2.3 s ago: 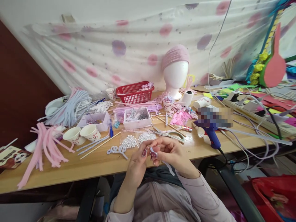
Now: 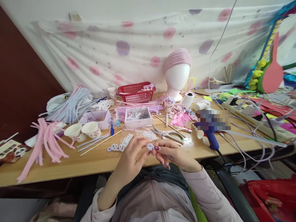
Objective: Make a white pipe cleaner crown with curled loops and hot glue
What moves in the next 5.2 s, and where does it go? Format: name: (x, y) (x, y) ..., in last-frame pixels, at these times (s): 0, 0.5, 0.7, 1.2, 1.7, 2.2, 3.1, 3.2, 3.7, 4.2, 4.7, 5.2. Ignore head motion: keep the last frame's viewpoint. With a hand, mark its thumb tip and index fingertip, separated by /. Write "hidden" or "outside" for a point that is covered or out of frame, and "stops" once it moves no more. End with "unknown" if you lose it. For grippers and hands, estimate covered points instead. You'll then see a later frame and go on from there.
white pipe cleaner with coiled end: (150, 147) (149, 147) (146, 154) (140, 141) (140, 127) (157, 125) (159, 125) (158, 126) (139, 129) (132, 136) (119, 139) (114, 141)
white-handled scissors: (171, 136) (171, 136) (171, 136) (167, 138) (185, 140) (165, 132) (167, 134) (168, 133) (170, 132) (168, 130) stops
left hand: (148, 148)/(152, 141) (146, 153)/(146, 160) (146, 153)/(143, 161) (144, 143)/(143, 146) (142, 127)/(142, 130) (156, 124)/(157, 127) (157, 125)/(159, 129) (156, 124)/(158, 129) (140, 126)/(140, 128) (133, 133)/(135, 139) (120, 138)/(122, 139) (111, 140)/(113, 141)
right hand: (154, 148)/(154, 155) (149, 151)/(152, 158) (148, 161)/(151, 167) (173, 141)/(172, 140) (184, 143)/(185, 144) (160, 138)/(160, 133) (163, 137)/(167, 138) (163, 137)/(168, 138) (170, 133)/(173, 130) (149, 135)/(150, 137) (143, 137)/(148, 146) (139, 134)/(141, 142)

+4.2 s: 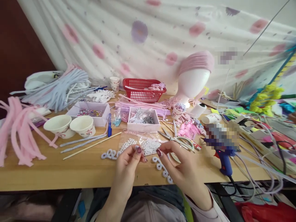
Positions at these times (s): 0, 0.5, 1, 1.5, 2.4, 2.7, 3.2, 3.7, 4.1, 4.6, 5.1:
white pipe cleaner with coiled end: (138, 149) (121, 151) (114, 154) (79, 148) (77, 154) (123, 156) (138, 156) (150, 160) (144, 156) (142, 160) (151, 158)
white looped pipe cleaner strip: (164, 171) (164, 171) (164, 171) (164, 171) (164, 165) (175, 161) (175, 148) (162, 151) (152, 142) (148, 144) (156, 144)
blue hot glue gun: (224, 154) (224, 154) (224, 154) (224, 154) (224, 154) (224, 154) (224, 154) (224, 154) (224, 154) (223, 149) (222, 185)
left hand: (142, 147)/(141, 153) (124, 150)/(126, 152) (111, 152)/(113, 154) (80, 149)/(77, 151) (77, 153)/(72, 156) (123, 154)/(118, 155) (139, 153)/(140, 150) (154, 157)/(148, 166) (147, 157)/(143, 165) (146, 160)/(144, 169) (155, 156)/(155, 164)
right hand: (161, 151)/(161, 153) (153, 154)/(158, 166) (149, 148)/(150, 160) unknown

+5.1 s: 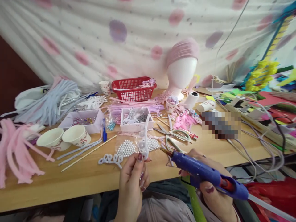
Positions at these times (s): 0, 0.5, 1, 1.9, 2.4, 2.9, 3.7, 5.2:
white pipe cleaner with coiled end: (142, 157) (140, 156) (136, 155) (134, 156) (134, 156) (136, 157) (146, 166) (137, 159)
white looped pipe cleaner strip: (145, 142) (140, 142) (135, 142) (134, 144) (135, 144) (141, 146) (150, 177) (164, 167)
blue hot glue gun: (203, 173) (180, 174) (170, 177) (171, 165) (213, 137) (214, 143) stops
left hand: (144, 154)/(148, 161) (140, 154)/(147, 164) (137, 153)/(145, 163) (136, 155)/(140, 166) (136, 153)/(139, 164) (138, 156)/(136, 166) (146, 160)/(140, 180) (139, 154)/(140, 156)
right hand: (207, 184)/(186, 179) (182, 185)/(178, 184) (176, 184)/(178, 184) (177, 164)/(180, 166) (208, 133)/(209, 140) unknown

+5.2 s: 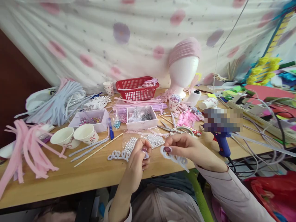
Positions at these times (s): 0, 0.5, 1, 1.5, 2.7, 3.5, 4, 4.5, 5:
white pipe cleaner with coiled end: (146, 154) (152, 149) (151, 149) (152, 149) (151, 150) (147, 148) (148, 149) (144, 149) hidden
white looped pipe cleaner strip: (174, 158) (170, 149) (167, 151) (167, 154) (167, 156) (164, 155) (164, 155) (161, 155) (157, 150)
left hand: (147, 149)/(148, 152) (152, 147)/(147, 150) (152, 147)/(148, 148) (153, 148)/(148, 148) (154, 149)/(148, 149) (147, 146)/(145, 146) (145, 148)/(148, 156) (142, 148)/(145, 151) (155, 147)/(155, 148)
right hand: (164, 151)/(165, 154) (164, 139)/(163, 143) (159, 142)/(159, 145) (159, 145)/(159, 148) (158, 146)/(158, 151) (156, 145)/(158, 150) (155, 145)/(157, 149) (153, 145)/(155, 148) (151, 136)/(153, 140)

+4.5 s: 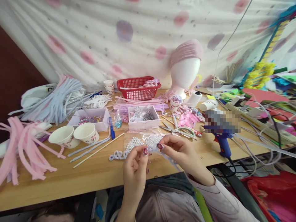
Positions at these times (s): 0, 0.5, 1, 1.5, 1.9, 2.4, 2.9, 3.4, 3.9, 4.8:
white looped pipe cleaner strip: (166, 155) (161, 151) (161, 159) (156, 166) (153, 166) (160, 160) (170, 169) (170, 167) stops
left hand: (146, 148)/(148, 152) (160, 147)/(160, 148) (159, 151)/(158, 155) (152, 149)/(154, 154) (149, 149)/(150, 157) (142, 147)/(144, 147) (155, 150)/(155, 148) (152, 148)/(150, 148) (144, 146)/(145, 148) (126, 151)/(126, 145)
right hand: (158, 145)/(159, 149) (156, 136)/(157, 140) (157, 140)/(157, 144) (156, 144)/(157, 147) (153, 147)/(153, 151) (160, 145)/(162, 149) (164, 151)/(164, 156) (166, 149)/(166, 154) (165, 147)/(166, 152) (164, 146)/(164, 151)

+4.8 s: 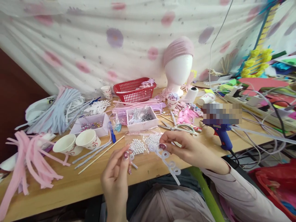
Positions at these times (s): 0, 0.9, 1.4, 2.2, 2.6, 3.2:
white looped pipe cleaner strip: (168, 162) (113, 172) (113, 170) (114, 169) (125, 169) (123, 168)
left hand: (125, 153)/(125, 147) (46, 179)/(47, 175) (74, 178)/(72, 177) (76, 180)/(78, 178) (76, 182)/(79, 180) (123, 178)/(131, 174)
right hand: (161, 144)/(162, 149) (106, 163)/(103, 170) (129, 160)/(132, 161) (128, 170)/(124, 170) (145, 163)/(142, 163) (136, 160)/(136, 163)

